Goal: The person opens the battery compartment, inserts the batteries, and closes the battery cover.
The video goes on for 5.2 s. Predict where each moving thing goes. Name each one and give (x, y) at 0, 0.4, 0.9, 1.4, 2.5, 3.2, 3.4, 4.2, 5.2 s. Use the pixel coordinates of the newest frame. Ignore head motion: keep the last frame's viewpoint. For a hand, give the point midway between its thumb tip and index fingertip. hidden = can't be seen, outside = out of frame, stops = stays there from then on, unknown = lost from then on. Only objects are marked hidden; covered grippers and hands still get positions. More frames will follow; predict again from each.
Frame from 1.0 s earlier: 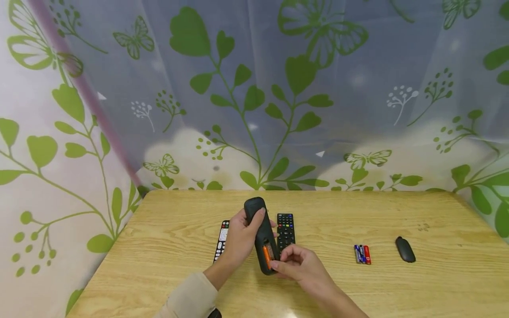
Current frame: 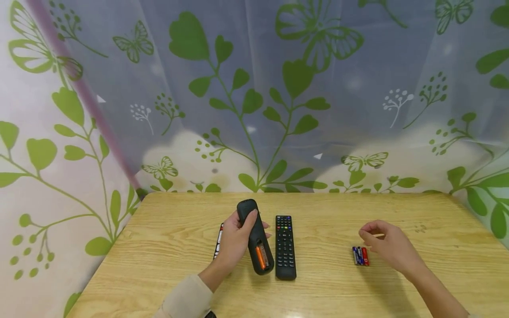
red battery: (365, 256) (365, 256) (366, 258) (368, 259) (302, 246) (268, 256) stops
right hand: (352, 228) (364, 237) (357, 246) (358, 250) (298, 235) (265, 249) (265, 245) (265, 239) (262, 242)

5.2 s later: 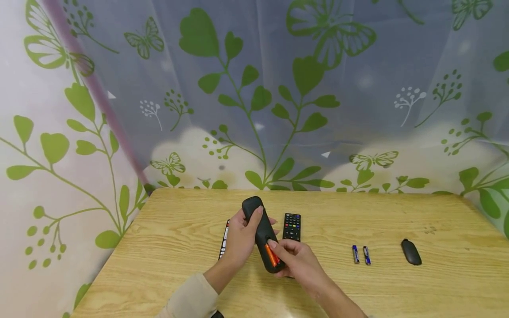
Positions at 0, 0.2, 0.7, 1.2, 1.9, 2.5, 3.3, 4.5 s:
rounded black battery cover: (411, 252) (411, 252) (411, 252) (411, 252) (410, 251) (397, 244) (379, 234) (273, 247)
right hand: (268, 240) (267, 240) (291, 235) (378, 220) (396, 240) unknown

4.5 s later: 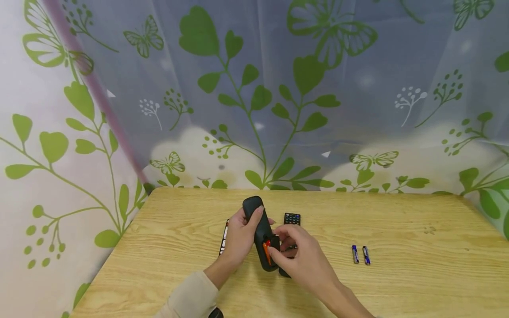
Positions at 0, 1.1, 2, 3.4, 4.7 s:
left hand: (263, 207) (262, 206) (263, 206) (261, 205) (254, 202)

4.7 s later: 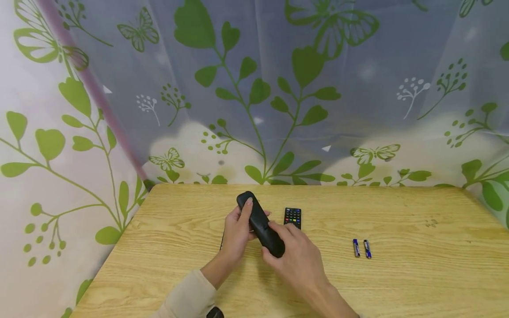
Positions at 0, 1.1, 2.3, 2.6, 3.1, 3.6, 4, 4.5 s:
rounded black remote control: (261, 224) (260, 219) (256, 229) (257, 231) (259, 235) stops
long black remote control: (293, 220) (293, 220) (293, 220) (293, 220) (291, 235) stops
left hand: (254, 198) (252, 203) (249, 211) (251, 215) (254, 221) (254, 225) stops
right hand: (265, 232) (261, 223) (258, 228) (256, 232) (258, 237) stops

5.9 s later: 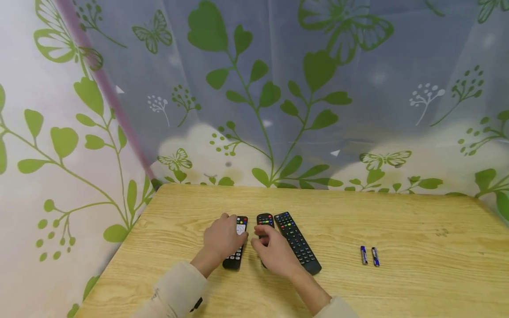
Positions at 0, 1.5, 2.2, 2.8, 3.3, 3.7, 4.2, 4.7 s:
black remote with white buttons: (237, 243) (236, 244) (239, 236) (250, 222) (261, 221) (276, 222) (282, 227) (284, 229)
slim black battery cover: hidden hidden hidden hidden hidden (276, 241) (283, 246) (286, 247)
left hand: (242, 225) (241, 231) (242, 218) (251, 201) (256, 199) (264, 202) (275, 208) (277, 210)
right hand: (254, 228) (250, 233) (257, 228) (266, 225) (277, 222) (285, 226) (287, 229) (288, 230)

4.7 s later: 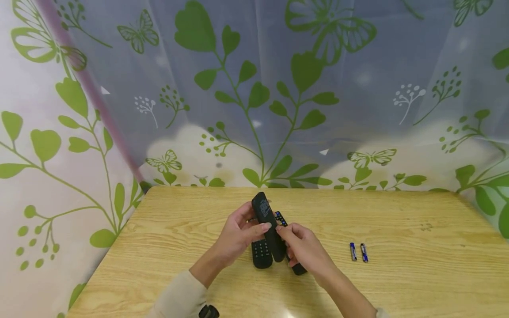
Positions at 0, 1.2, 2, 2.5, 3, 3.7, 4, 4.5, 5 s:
black remote with white buttons: (269, 227) (271, 230) (266, 227) (266, 231) (263, 231) (262, 233) stops
slim black battery cover: (277, 246) (279, 248) (276, 245) (279, 245) (311, 229) (395, 234) (407, 245) (406, 253) hidden
left hand: (268, 210) (271, 214) (264, 209) (265, 213) (262, 213) (259, 215) stops
right hand: (278, 229) (277, 228) (275, 229) (278, 230) (307, 218) (385, 222) (395, 231) (394, 241) (386, 233)

